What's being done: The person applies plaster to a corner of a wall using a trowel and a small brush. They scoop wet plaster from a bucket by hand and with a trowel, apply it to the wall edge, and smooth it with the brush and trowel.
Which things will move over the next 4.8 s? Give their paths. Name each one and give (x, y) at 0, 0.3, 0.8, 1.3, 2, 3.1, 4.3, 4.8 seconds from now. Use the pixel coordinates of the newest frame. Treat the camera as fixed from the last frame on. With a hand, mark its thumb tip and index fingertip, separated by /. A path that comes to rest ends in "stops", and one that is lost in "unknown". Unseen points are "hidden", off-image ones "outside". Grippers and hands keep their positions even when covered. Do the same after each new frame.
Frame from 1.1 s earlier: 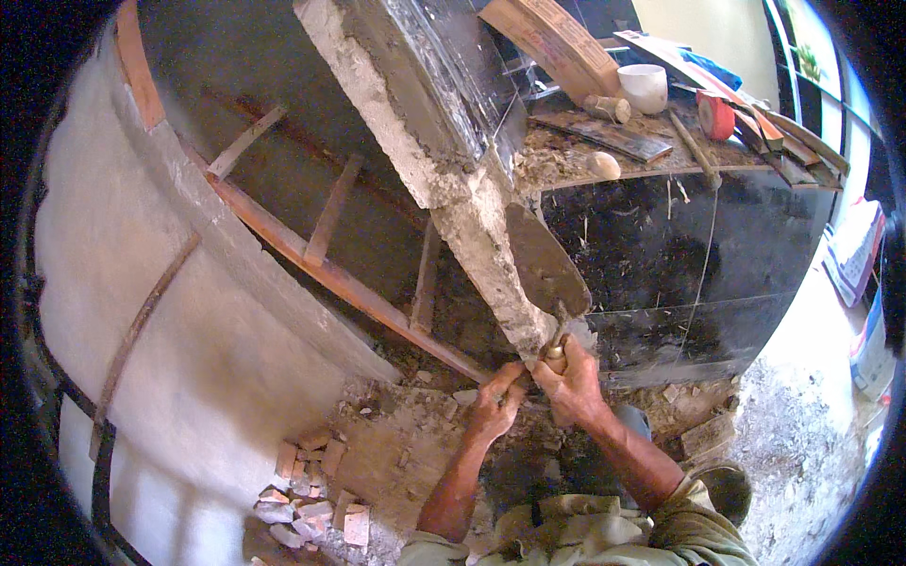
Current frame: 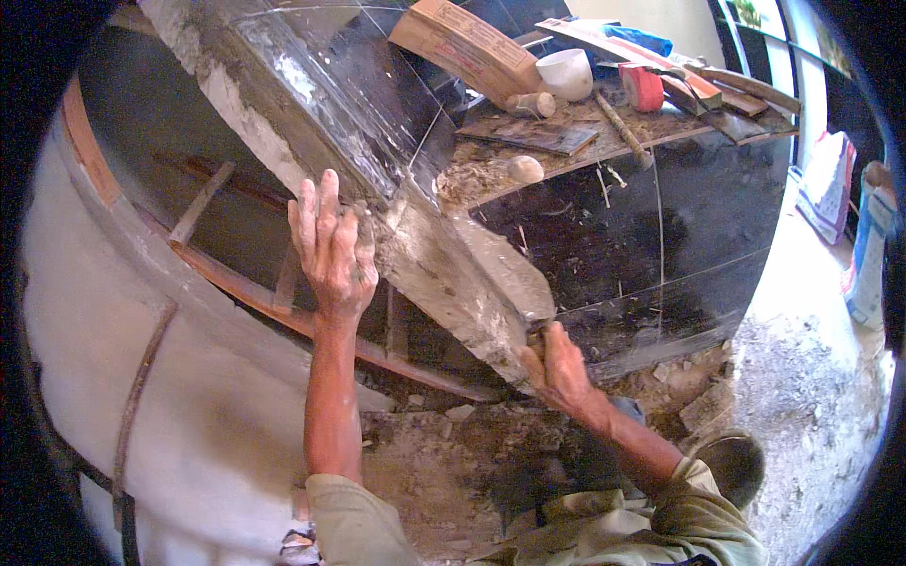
metal trowel with wooden handle: (515, 287) (460, 273) (442, 268) (434, 263) (437, 262) (441, 259) stops
left hand: (368, 231)/(359, 211) (355, 221)/(347, 197) (372, 220)/(367, 205) (378, 233)/(374, 214) stops
right hand: (524, 351)/(542, 333) (464, 336)/(485, 320) (441, 328)/(464, 316) (435, 330)/(458, 319) (425, 325)/(450, 314) (420, 322)/(450, 311) (431, 325)/(456, 313) (429, 321)/(456, 306)

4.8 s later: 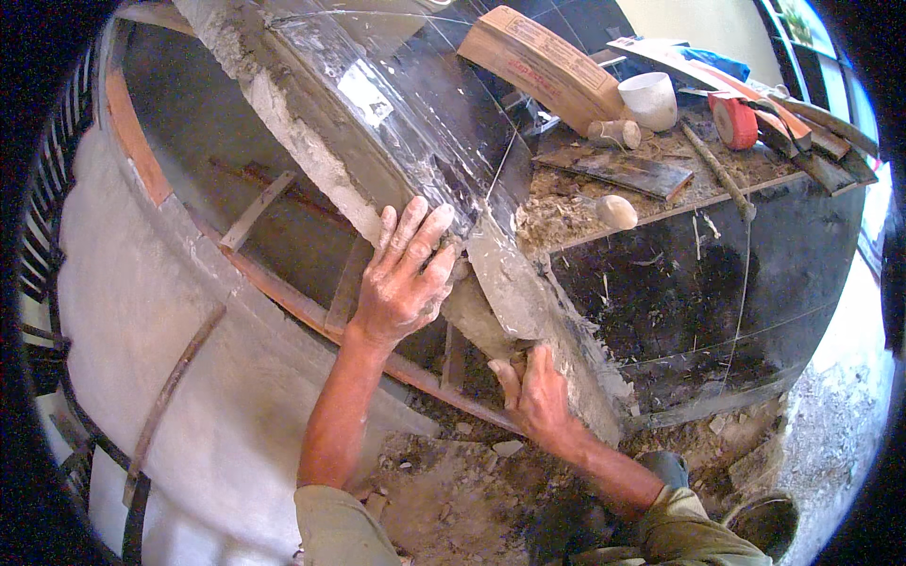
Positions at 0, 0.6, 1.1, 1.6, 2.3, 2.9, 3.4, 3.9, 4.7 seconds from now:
metal trowel with wooden handle: (515, 299) (521, 307) (606, 396) (656, 417) (696, 422) (646, 332) (548, 285) (568, 279) (756, 436)
left hand: (449, 270)/(451, 248) (453, 271)/(453, 251) (450, 271)/(447, 250) (452, 307)/(444, 272) (492, 434)/(488, 414) (492, 470)/(483, 450) (498, 487)/(488, 471) (496, 492)/(485, 476) (460, 518)/(452, 503)
right hand: (494, 367)/(525, 354) (501, 376)/(532, 366) (596, 450)/(623, 434) (648, 472)/(666, 459) (687, 486)/(701, 469) (652, 427)/(660, 423) (579, 371)/(601, 381) (585, 365)/(607, 357) (769, 479)/(789, 466)

